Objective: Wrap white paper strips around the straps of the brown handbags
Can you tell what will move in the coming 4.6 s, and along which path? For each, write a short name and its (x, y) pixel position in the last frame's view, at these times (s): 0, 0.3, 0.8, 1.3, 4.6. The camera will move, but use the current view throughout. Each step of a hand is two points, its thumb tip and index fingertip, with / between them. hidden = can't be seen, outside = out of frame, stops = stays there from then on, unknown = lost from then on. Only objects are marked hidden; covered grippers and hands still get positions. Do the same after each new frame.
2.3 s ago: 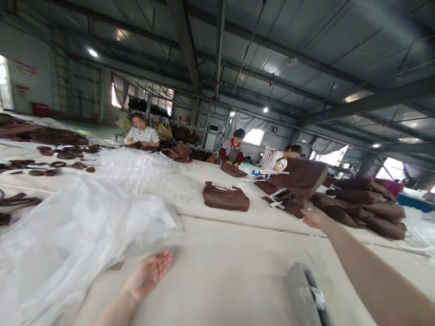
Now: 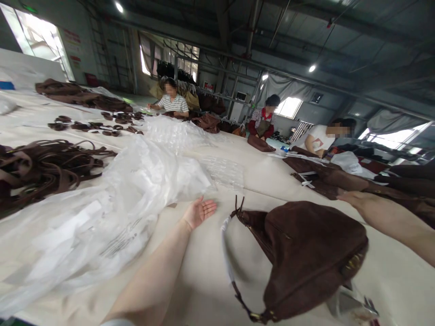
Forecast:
brown handbag: (311, 254) (310, 255) (292, 229) hidden (248, 224)
left hand: (204, 198)/(213, 202) (204, 199)/(211, 202) (199, 196)/(209, 200) (198, 196)/(207, 200) (76, 209)/(84, 199)
right hand: (344, 206)/(335, 201) (265, 232)/(269, 229) (251, 218)/(245, 222) unknown

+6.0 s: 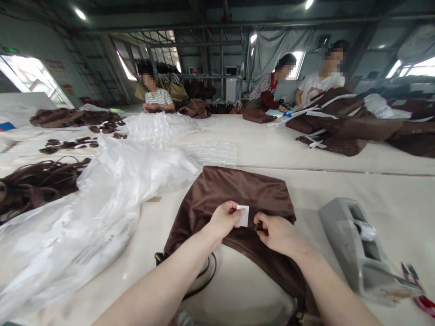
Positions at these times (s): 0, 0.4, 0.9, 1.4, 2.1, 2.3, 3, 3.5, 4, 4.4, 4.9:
white paper strip: (242, 216) (237, 223) (242, 230) (247, 229) (243, 221) (236, 220) (238, 224) (237, 220) (240, 228) (240, 223) (238, 221)
left hand: (248, 210)/(242, 213) (242, 217)/(239, 220) (245, 225)/(246, 228) (246, 225)/(249, 234) (246, 226)/(247, 230) (241, 224)/(242, 227) (241, 223)/(242, 229) (237, 223)/(242, 224) (240, 224)/(242, 223) (241, 224)/(239, 217) (236, 222)/(240, 213)
right hand: (261, 232)/(256, 225) (266, 229)/(266, 229) (254, 227)/(256, 233) (253, 229)/(252, 236) (260, 232)/(258, 237) (257, 231)/(257, 237) (247, 226)/(246, 229) (246, 220)/(245, 223) (248, 224)/(246, 227) (247, 223)/(245, 226) (244, 221)/(241, 220)

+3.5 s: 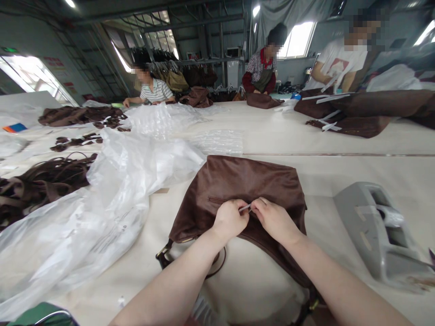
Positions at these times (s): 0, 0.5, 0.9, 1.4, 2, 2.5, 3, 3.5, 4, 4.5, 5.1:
brown handbag: (241, 196) (240, 196) (239, 194) (241, 193) (242, 194) (239, 194) (239, 195) (233, 201) stops
piece of clear tape: hidden hidden hidden hidden hidden hidden hidden hidden (417, 260) (425, 262) (425, 289)
left hand: (246, 211)/(251, 212) (249, 212)/(251, 211) (250, 212)/(247, 205) (244, 210)/(248, 201) (245, 207)/(248, 210) (245, 209)/(248, 205) (248, 206)/(248, 210) (249, 214)/(250, 213) stops
right hand: (254, 208)/(254, 211) (257, 212)/(255, 215) (256, 211)/(254, 214) (253, 209)/(249, 208) (254, 208)/(249, 209) (254, 211)/(251, 215) (256, 217)/(249, 214) (346, 217)/(337, 211) outside/(429, 260) outside (430, 298)/(428, 298)

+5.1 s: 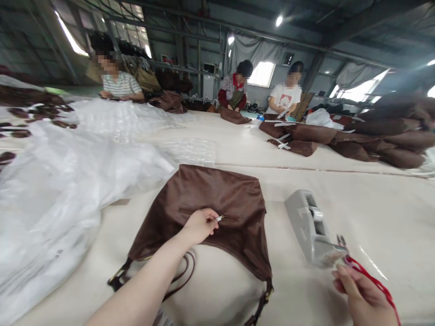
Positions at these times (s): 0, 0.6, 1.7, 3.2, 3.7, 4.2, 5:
white paper strip: (218, 219) (217, 218) (223, 219) (224, 218) (222, 222) (229, 224) (231, 220)
piece of clear tape: (333, 261) (221, 220) (223, 220) hidden hidden hidden hidden
left hand: (217, 221)/(219, 222) (213, 222)/(217, 212) (219, 222)/(224, 224) (219, 226)/(229, 226) (220, 227)/(222, 223) (223, 216)/(223, 213) (226, 214)/(226, 214)
right hand: (335, 266)/(335, 267) (222, 219)/(223, 223) (220, 224)/(223, 230) (229, 213)/(225, 225) (225, 217)/(225, 229) (232, 229)/(234, 238) (234, 217)/(234, 221)

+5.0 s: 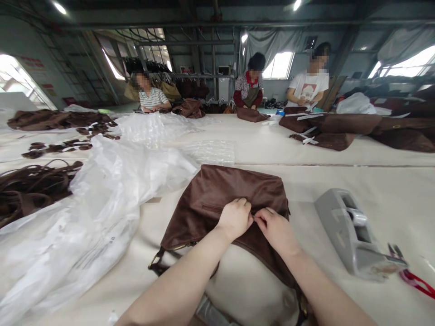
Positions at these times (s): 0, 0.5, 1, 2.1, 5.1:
brown handbag: (232, 201) (232, 201) (231, 201) (235, 202) (250, 188)
white paper strip: (254, 220) (256, 217) (247, 212) hidden hidden
left hand: (249, 214)/(249, 214) (251, 216)/(246, 213) (236, 199)/(236, 188) (224, 195)/(228, 188) (164, 194)/(162, 188)
right hand: (257, 217)/(257, 221) (260, 225)/(261, 223) (255, 219)/(253, 218) (245, 210)/(245, 213) (264, 217)/(259, 207)

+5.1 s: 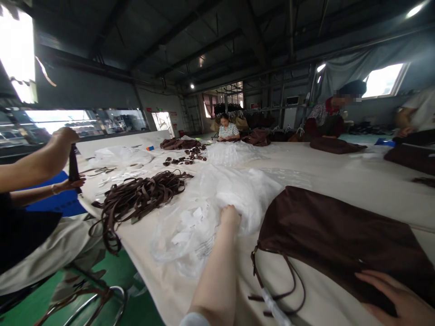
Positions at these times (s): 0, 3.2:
brown handbag: (336, 240) (346, 240)
left hand: (237, 212)/(235, 206) (242, 201)/(234, 205)
right hand: (367, 298)/(355, 277) (407, 300)/(398, 283)

